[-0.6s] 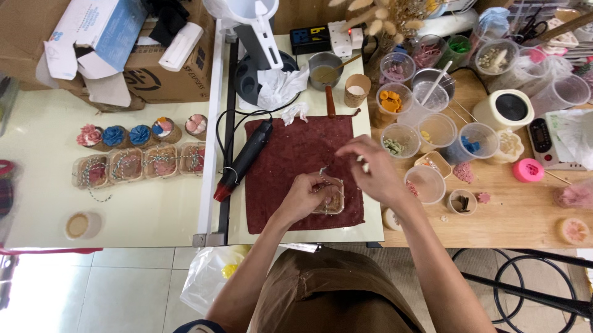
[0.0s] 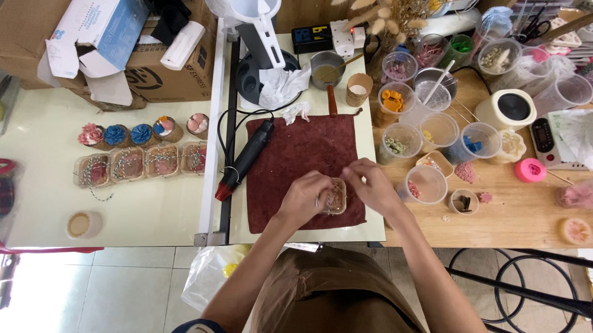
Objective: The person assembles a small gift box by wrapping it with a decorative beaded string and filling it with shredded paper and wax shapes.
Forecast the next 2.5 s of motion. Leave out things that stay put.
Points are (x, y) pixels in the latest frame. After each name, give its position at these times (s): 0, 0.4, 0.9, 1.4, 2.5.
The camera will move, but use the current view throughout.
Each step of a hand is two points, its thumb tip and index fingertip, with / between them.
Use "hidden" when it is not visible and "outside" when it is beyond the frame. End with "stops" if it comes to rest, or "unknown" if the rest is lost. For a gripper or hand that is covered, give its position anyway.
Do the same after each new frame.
small square gift box with clear lid: (329, 196) (328, 194) (324, 196) (318, 205) (315, 199)
striped decorative string: (332, 191) (332, 190) (324, 194) (318, 200) (314, 196)
left hand: (327, 189)/(328, 186) (331, 198)/(333, 194) (300, 199)/(299, 199) (302, 192)/(302, 182) (298, 204)/(302, 197)
right hand: (345, 172)/(343, 176) (336, 177)/(333, 179) (345, 182)/(346, 187) (337, 195)/(336, 193) (322, 198)/(329, 196)

